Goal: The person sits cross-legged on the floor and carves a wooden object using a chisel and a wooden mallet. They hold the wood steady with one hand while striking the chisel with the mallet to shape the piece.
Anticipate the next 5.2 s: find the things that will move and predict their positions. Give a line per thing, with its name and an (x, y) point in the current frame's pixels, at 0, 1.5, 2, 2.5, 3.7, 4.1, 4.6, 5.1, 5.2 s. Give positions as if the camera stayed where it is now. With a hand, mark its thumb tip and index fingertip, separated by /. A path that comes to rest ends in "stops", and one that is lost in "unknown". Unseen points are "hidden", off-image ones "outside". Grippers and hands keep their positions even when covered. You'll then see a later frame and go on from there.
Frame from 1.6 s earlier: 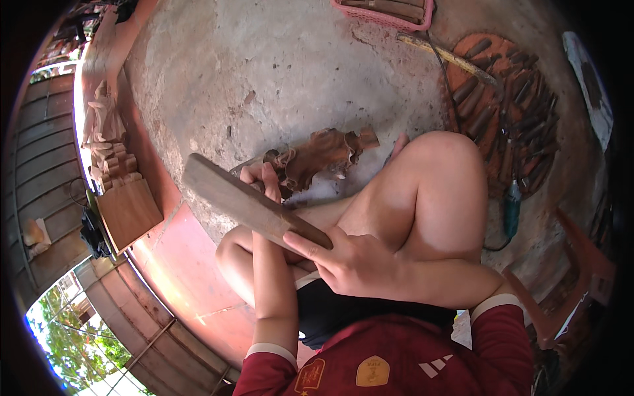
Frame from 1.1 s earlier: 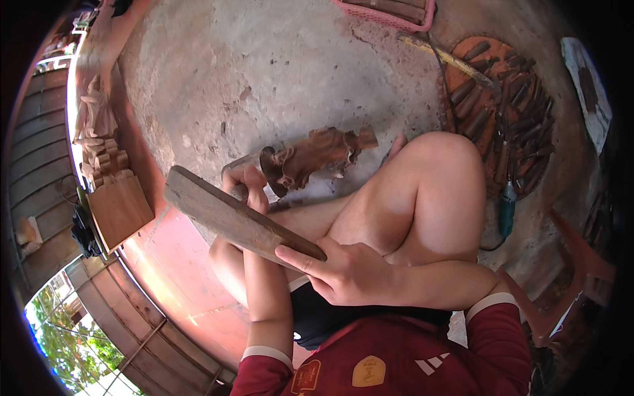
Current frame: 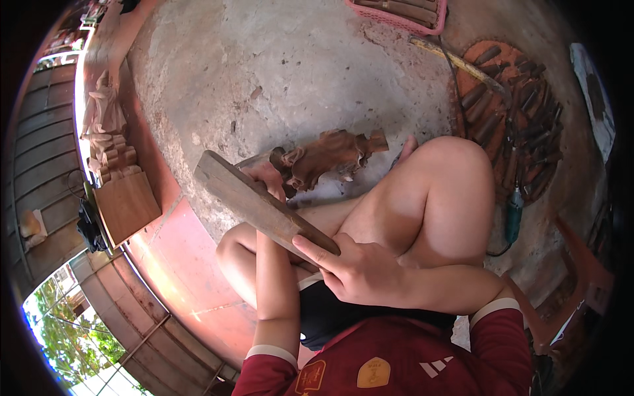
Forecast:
long wooden mallet: (272, 211) (258, 214) (257, 224) (262, 222) (253, 228) (262, 214) (278, 176) (330, 145) (325, 149)
wooden-handled chisel: (261, 185) (249, 174) (253, 181) (257, 182) (269, 182) (274, 187) (267, 187) (261, 187) (255, 194)
left hand: (265, 164)/(265, 177) (266, 165)/(265, 163) (269, 168)/(265, 169) (274, 170)/(268, 170) (287, 172)/(281, 171) (289, 178)/(283, 174) (277, 179)/(268, 171) (269, 165)/(276, 180) (264, 168)/(273, 184)
right hand: (328, 270)/(297, 239) (323, 276)/(293, 247) (324, 275)/(290, 255) (325, 273)/(291, 251) (322, 269)/(290, 253) (326, 260)/(292, 241) (325, 248)/(309, 203) (344, 218)/(354, 148) (339, 224)/(346, 155)

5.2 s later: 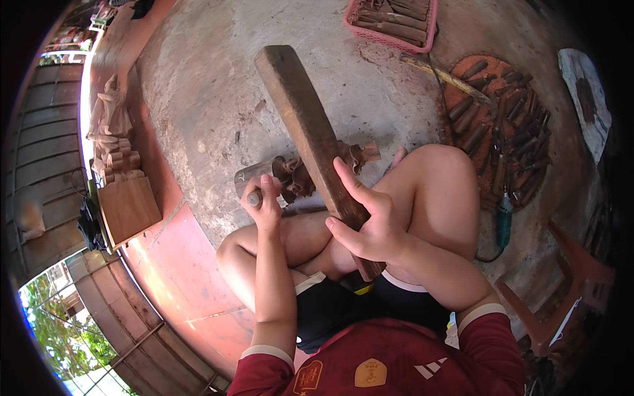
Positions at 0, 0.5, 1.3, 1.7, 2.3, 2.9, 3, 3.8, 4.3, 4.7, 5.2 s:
long wooden mallet: (321, 153) (312, 168) (263, 207) (269, 208) (266, 215) (276, 212) (274, 213) (321, 153) (316, 163) (310, 169) (260, 215)
left hand: (265, 174)/(272, 189) (276, 178)/(279, 190) (273, 171)/(276, 189) (271, 173)/(278, 186) (274, 179)/(279, 187) (285, 179)/(286, 186) (283, 176)/(286, 185) (270, 169)/(268, 170) (274, 179)/(275, 193) (276, 185)/(277, 196) (279, 182)/(280, 194)
right hand: (333, 222)/(339, 158) (328, 230)/(325, 172) (321, 250)/(290, 227) (322, 254)/(289, 231) (322, 257)/(289, 239) (324, 254)/(294, 229) (321, 254)/(293, 228) (335, 207)/(336, 146) (330, 215)/(328, 157) (326, 222)/(324, 164) (322, 255)/(289, 236)

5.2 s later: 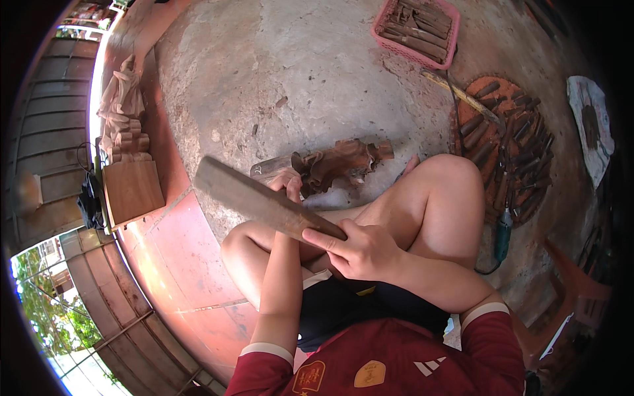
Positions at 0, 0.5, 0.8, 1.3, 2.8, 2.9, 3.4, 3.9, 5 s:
long wooden mallet: (275, 208) (285, 211) (286, 214) (288, 204) (288, 203) (288, 202) (286, 205) (287, 206) (400, 122)
wooden-handled chisel: hidden hidden hidden hidden hidden hidden hidden (282, 183) (260, 173)
left hand: (292, 178)/(292, 191) (293, 176)/(293, 186) (290, 174)/(294, 182) (295, 169)/(298, 175) (298, 166)/(299, 175) (297, 166)/(299, 173) (297, 167)/(296, 179) (299, 170)/(299, 179) (274, 168)/(271, 162)
right hand: (332, 251)/(304, 230) (335, 258)/(306, 235) (334, 262)/(307, 239) (330, 256)/(304, 229) (330, 257)/(309, 227) (331, 256)/(309, 225) (331, 258)/(309, 228) (330, 258)/(309, 226) (382, 182)/(409, 127)

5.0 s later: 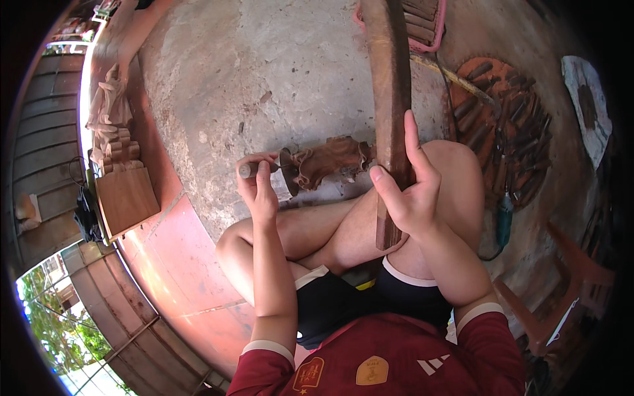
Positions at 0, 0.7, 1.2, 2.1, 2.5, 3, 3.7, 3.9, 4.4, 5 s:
long wooden mallet: (391, 109) (356, 120) (335, 143) (280, 185) (268, 200) (274, 215) (318, 149) (377, 131) (373, 197) (353, 205)
wooden-handled chisel: (252, 169) (269, 169) (264, 159) (269, 173) (272, 180) (275, 192) (268, 163) (274, 166) (337, 173) (327, 176)
left hand: (265, 163)/(262, 157) (287, 158)/(281, 159) (280, 153)/(277, 156) (288, 174)/(282, 172) (284, 169)/(275, 170) (289, 178)/(281, 181) (285, 156)/(275, 152) (293, 160)/(285, 157) (340, 169)/(330, 169) (334, 168)/(324, 170)
right hand: (375, 173)/(402, 114) (356, 191)/(373, 127) (347, 201)/(356, 141) (332, 239)/(311, 207) (326, 247)/(298, 223) (323, 258)/(294, 239) (337, 230)/(347, 154) (370, 206)/(368, 137) (369, 264)/(388, 221) (364, 265)/(374, 229)

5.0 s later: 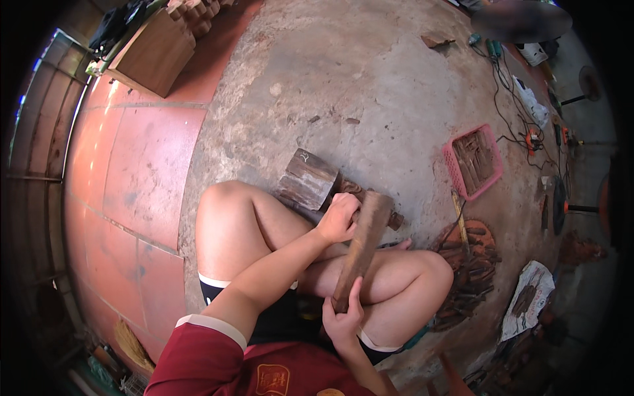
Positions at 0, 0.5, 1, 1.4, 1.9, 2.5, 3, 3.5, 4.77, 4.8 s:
long wooden mallet: (361, 251) (380, 260) (385, 267) (385, 268) (381, 268) (364, 264) (373, 264) (368, 265) (444, 228) (447, 234)
wooden-handled chisel: (356, 216) (360, 216) (359, 202) (358, 211) (360, 223) (357, 223) (361, 219) (355, 220) (394, 223) (408, 217)
left hand: (364, 216)/(359, 211) (371, 209)/(361, 208) (367, 203)/(363, 202) (363, 218)/(367, 208) (366, 221)/(363, 217) (371, 216)/(360, 215) (373, 217)/(362, 211) (368, 210)/(357, 213) (361, 219)/(377, 200) (351, 210)/(362, 186)
right hand: (332, 300)/(364, 278) (337, 305)/(373, 285) (342, 306)/(380, 287) (342, 305)/(380, 286) (338, 308)/(374, 287) (328, 307)/(361, 286) (334, 305)/(367, 286) (330, 308)/(365, 287) (418, 238)/(435, 225) (425, 243)/(442, 230)

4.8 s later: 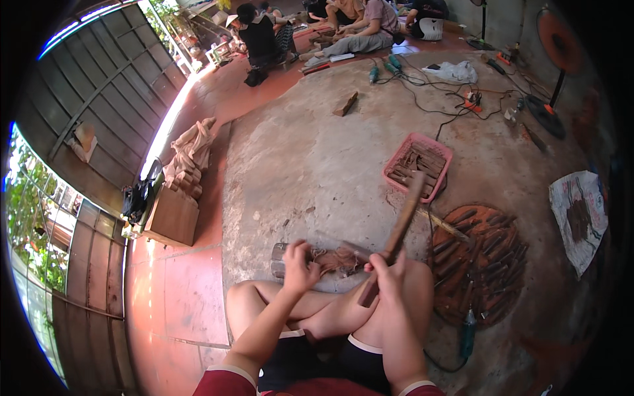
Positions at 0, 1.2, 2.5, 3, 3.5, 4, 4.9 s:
long wooden mallet: (394, 239) (409, 241) (404, 239) (400, 239) (390, 235) (374, 234) (360, 240)
wooden-handled chisel: (350, 247) (365, 241) (358, 244) (358, 247) (350, 248) (345, 261) (313, 256)
dark wooden carving: (326, 260) (323, 232) (336, 250) (327, 247) (326, 243) (331, 262) (330, 264)
left hand: (316, 265)/(311, 246) (313, 211)/(295, 208) (326, 250)/(320, 240) (305, 257)/(275, 234) (313, 255)/(275, 241) (322, 277)/(284, 257) (323, 258)/(316, 252)
right hand: (373, 256)/(392, 239) (391, 251)/(406, 239) (385, 251)/(402, 238) (381, 250)/(399, 237) (372, 250)/(391, 233) (358, 259)/(378, 235) (344, 262)/(361, 240)

